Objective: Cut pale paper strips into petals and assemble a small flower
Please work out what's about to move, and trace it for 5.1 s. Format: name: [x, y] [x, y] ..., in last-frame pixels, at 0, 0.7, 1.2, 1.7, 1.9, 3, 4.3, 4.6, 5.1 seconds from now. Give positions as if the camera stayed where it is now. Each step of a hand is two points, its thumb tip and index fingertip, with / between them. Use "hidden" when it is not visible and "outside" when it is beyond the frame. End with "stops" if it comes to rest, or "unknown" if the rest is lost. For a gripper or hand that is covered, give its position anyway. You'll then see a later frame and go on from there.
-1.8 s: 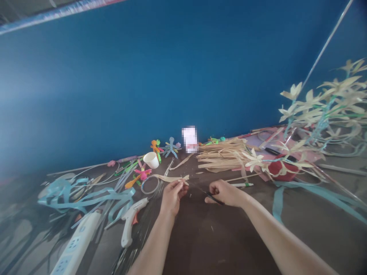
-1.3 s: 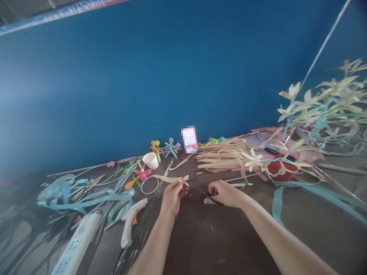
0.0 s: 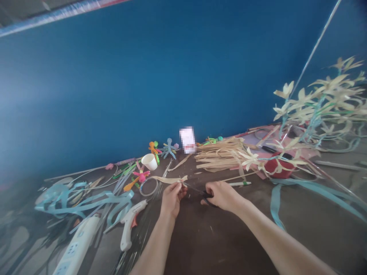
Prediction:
small pale paper petal: [183, 184] [182, 184] [183, 184] [185, 184] [185, 184] [186, 185] [195, 189] stops
left hand: [181, 184]/[183, 182] [179, 183]/[180, 183] [180, 184]/[181, 184] [182, 184]/[183, 185] [183, 184]/[184, 186] [183, 184]/[185, 187] [193, 188]/[195, 188] [193, 189]/[194, 191] [193, 190]/[194, 192]
right hand: [204, 202]/[212, 196] [203, 202]/[211, 197] [202, 202]/[211, 197] [203, 202]/[211, 196] [203, 201]/[212, 196] [203, 201]/[211, 194] [198, 191]/[202, 187] stops

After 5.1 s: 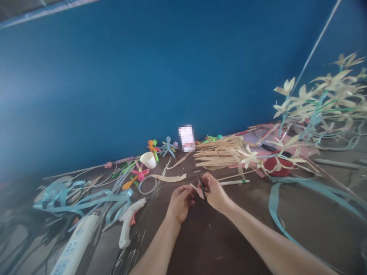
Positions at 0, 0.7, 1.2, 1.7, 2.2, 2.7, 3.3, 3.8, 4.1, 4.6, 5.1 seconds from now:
small pale paper petal: [193, 186] [181, 183] [182, 182] [182, 183] [182, 183] [182, 183] [182, 183] [182, 183] [182, 183] [183, 185] [184, 189]
left hand: [192, 188]/[192, 190] [180, 183]/[180, 184] [180, 183]/[181, 184] [181, 184]/[181, 184] [180, 183]/[181, 184] [180, 183]/[180, 184] [180, 183]/[181, 184] [180, 183]/[181, 184] [181, 183]/[181, 184] [181, 183]/[181, 185] [183, 185]/[182, 188]
right hand: [196, 190]/[202, 186] [198, 201]/[205, 192] [199, 200]/[206, 192] [198, 202]/[206, 192] [198, 201]/[206, 193] [198, 201]/[206, 194] [198, 200]/[207, 194] [199, 201]/[208, 195] [199, 201]/[208, 195] [200, 199]/[209, 194] [201, 202]/[210, 195]

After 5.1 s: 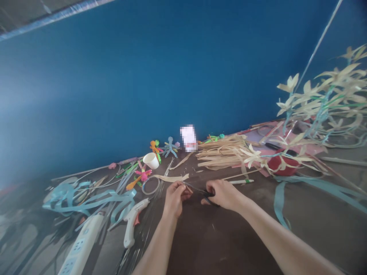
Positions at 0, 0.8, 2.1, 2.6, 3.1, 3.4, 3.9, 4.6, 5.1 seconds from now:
small pale paper petal: [187, 189] [186, 190] [186, 192] [183, 194] [183, 195] [184, 194] [185, 191] [187, 190] [191, 192]
right hand: [204, 202]/[213, 195] [204, 203]/[214, 198] [207, 203]/[215, 198] [207, 204]/[215, 198] [209, 205]/[217, 199] [207, 201]/[216, 196] [207, 202]/[214, 195] [206, 202]/[214, 195] [200, 193]/[205, 189]

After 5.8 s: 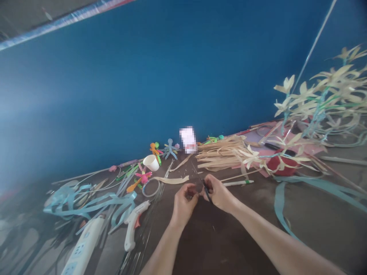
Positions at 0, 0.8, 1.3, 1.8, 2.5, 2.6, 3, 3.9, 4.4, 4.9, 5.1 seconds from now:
black-handled scissors: [206, 189] [212, 171] [205, 190] [201, 199] [202, 198] stops
long wide pale paper strip: [170, 181] [169, 181] [167, 168] stops
left hand: [197, 195]/[196, 187] [186, 186]/[185, 179] [176, 181]/[177, 177] [177, 182]/[174, 179] [178, 182]/[176, 180] [178, 182]/[176, 180] [179, 183]/[179, 180] [182, 185]/[183, 183] [182, 185]/[182, 181] stops
right hand: [203, 194]/[206, 189] [214, 178]/[216, 172] [202, 195]/[208, 195] [202, 205]/[210, 203] stops

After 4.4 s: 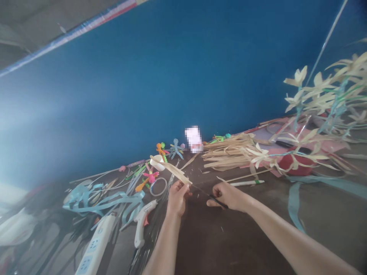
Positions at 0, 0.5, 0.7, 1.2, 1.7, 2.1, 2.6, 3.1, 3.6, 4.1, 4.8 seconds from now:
long wide pale paper strip: [173, 169] [173, 170] [173, 170] [172, 170] [173, 170] [174, 171] [175, 175] [175, 175] [175, 176] [173, 178] [172, 182]

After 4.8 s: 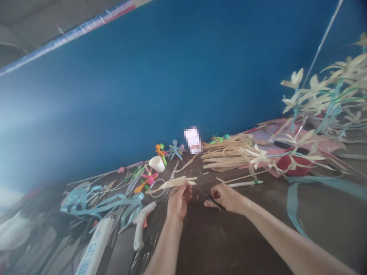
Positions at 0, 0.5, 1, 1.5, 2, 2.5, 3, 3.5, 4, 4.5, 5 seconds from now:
long wide pale paper strip: [171, 183] [178, 185] [182, 188] [183, 198] [183, 201] [184, 204] [187, 207] [189, 209] [186, 208] [185, 209] [176, 175]
left hand: [186, 184]/[187, 184] [184, 185]/[179, 176] [184, 185]/[186, 183] [186, 186]/[187, 183] [185, 186]/[187, 184] [187, 186]/[189, 184] [189, 187]/[191, 184] [191, 188]/[193, 186] [191, 189]/[190, 182] [192, 193]/[187, 181] [174, 175]/[175, 168]

